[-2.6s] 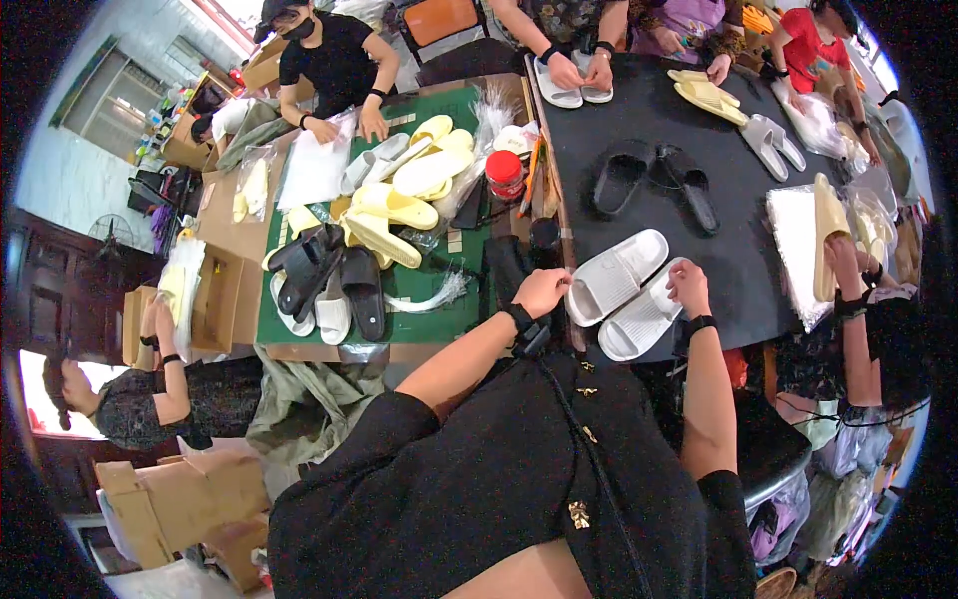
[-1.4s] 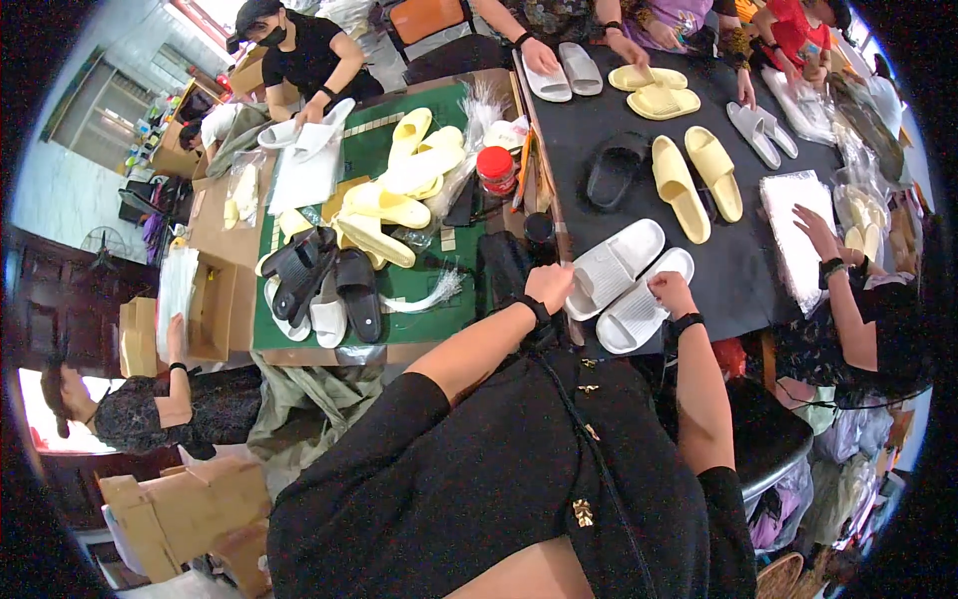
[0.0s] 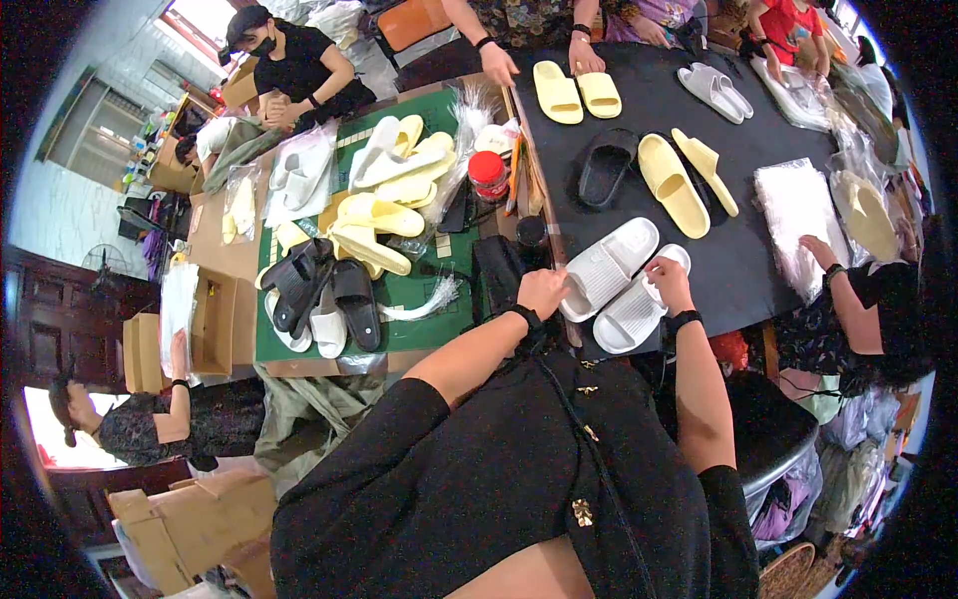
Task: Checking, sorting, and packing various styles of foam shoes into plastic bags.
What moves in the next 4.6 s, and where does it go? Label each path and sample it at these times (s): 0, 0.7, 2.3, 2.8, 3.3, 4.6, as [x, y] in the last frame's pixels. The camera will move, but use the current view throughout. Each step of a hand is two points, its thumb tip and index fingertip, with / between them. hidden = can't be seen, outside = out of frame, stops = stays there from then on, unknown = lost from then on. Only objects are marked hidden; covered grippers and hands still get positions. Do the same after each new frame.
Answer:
left hand: [569, 289]/[562, 279] [573, 300]/[571, 299] [596, 312]/[593, 320] [594, 307]/[594, 313] [597, 291]/[602, 299] [603, 293]/[607, 304]
right hand: [652, 274]/[650, 271] [647, 281]/[647, 279] [615, 301]/[615, 294] [609, 317]/[606, 315] [619, 305]/[618, 297] [606, 301]/[609, 299]

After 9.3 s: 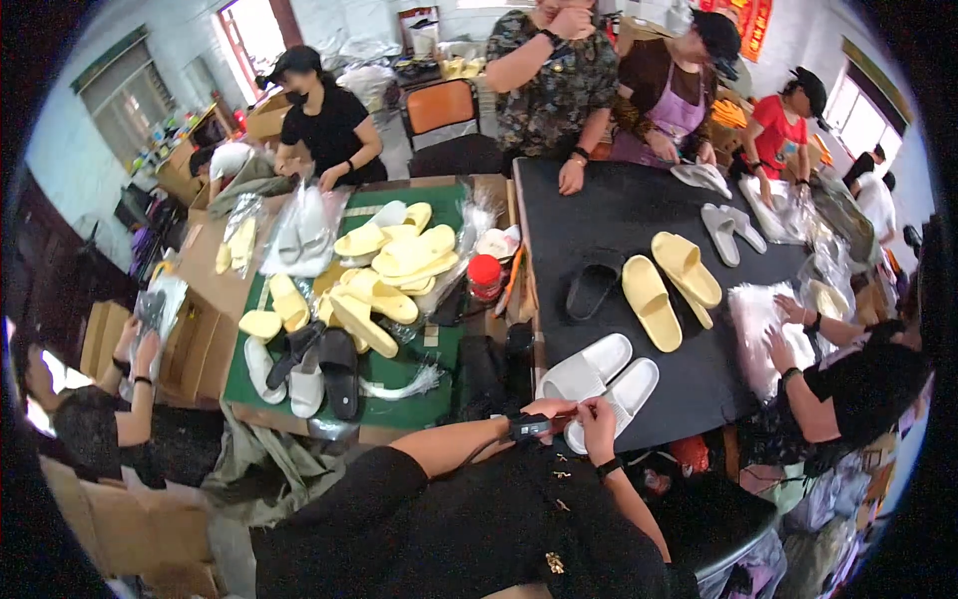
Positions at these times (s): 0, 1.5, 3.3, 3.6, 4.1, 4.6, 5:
white foam slipper: [584, 371] [585, 374] [378, 384] [254, 337] [263, 356] stops
white foam slipper: [617, 401] [611, 407] [343, 425] [292, 369] [302, 383] stops
yellow foam slipper: [651, 302] [651, 302] [651, 302] [651, 302] [651, 302] [655, 304] [638, 384]
left hand: [576, 400]/[577, 417] [555, 399]/[552, 409] [359, 421]/[357, 406] [298, 362]/[279, 345] [448, 417]/[451, 406] [413, 447]/[410, 436] [468, 420]/[466, 413]
right hand: [583, 406]/[585, 407] [618, 397]/[618, 391] [677, 389]/[676, 388] [657, 395]/[656, 395] [647, 357]/[646, 351] [643, 301]/[642, 302] [644, 402]/[643, 397]

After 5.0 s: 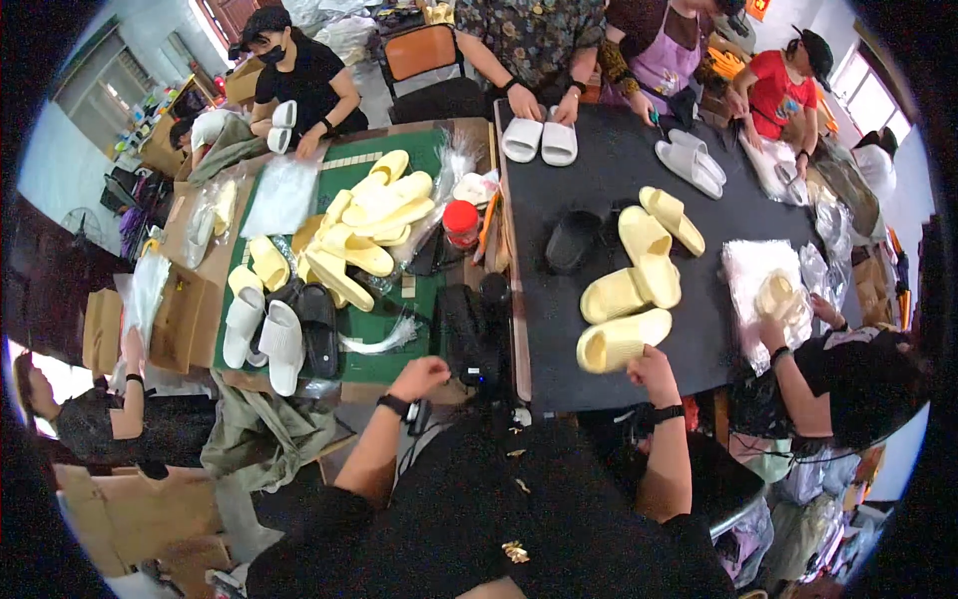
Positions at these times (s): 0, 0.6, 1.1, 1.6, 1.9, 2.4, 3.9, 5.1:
yellow foam slipper: [624, 340] [608, 369] [604, 376] [583, 361] stops
yellow foam slipper: [626, 292] [614, 320] [597, 320] [561, 325] [548, 330] stops
left hand: [447, 377]/[445, 368] [550, 348]/[566, 327] [598, 342]/[602, 327] [573, 347]/[578, 327] [608, 369]/[608, 368] [591, 358]/[589, 369] [523, 351]/[530, 353] [512, 357]/[516, 357]
right hand: [630, 360]/[629, 355] [620, 387]/[621, 376] [614, 390]/[615, 387] [603, 363]/[607, 347] [646, 320]/[646, 312] [604, 302]/[604, 303] [658, 302]/[654, 299] [616, 317]/[612, 320]

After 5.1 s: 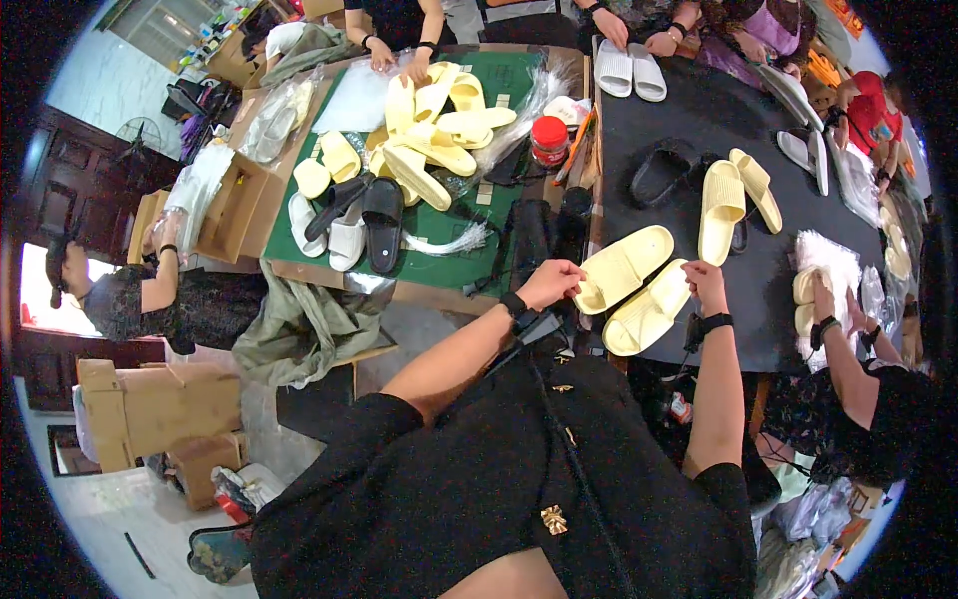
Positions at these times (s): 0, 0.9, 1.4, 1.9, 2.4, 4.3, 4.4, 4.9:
left hand: [579, 278]/[583, 280] [574, 282]/[575, 280] [580, 281]/[579, 278] [584, 291]/[580, 288] [596, 321]/[592, 324] [619, 335]/[614, 345] [621, 335]/[616, 343] [618, 301]/[618, 308]
right hand: [687, 267]/[682, 268] [669, 273]/[669, 271] [652, 275]/[652, 274] [651, 280]/[651, 278] [657, 292]/[659, 290] [627, 328]/[626, 339] [627, 328]/[626, 336] [648, 304]/[648, 313]

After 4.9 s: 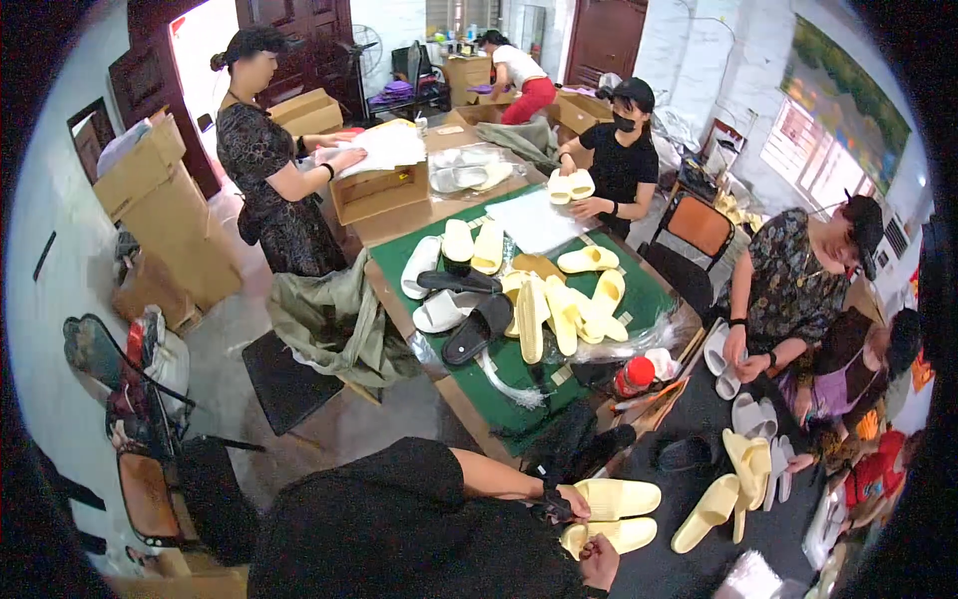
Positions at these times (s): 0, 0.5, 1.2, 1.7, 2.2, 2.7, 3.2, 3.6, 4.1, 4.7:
left hand: [589, 518]/[584, 523] [590, 518]/[581, 525] [587, 518]/[578, 525] [587, 509]/[576, 516] [563, 511]/[583, 512] [579, 510]/[577, 517] stops
right hand: [604, 535]/[599, 541] [619, 534]/[614, 536] [588, 527]/[587, 526] [592, 525]/[592, 529] [593, 521]/[593, 525] [591, 528]/[590, 534] [588, 526]/[589, 532] [585, 525]/[584, 533] [579, 524]/[575, 535] [580, 523]/[571, 532]

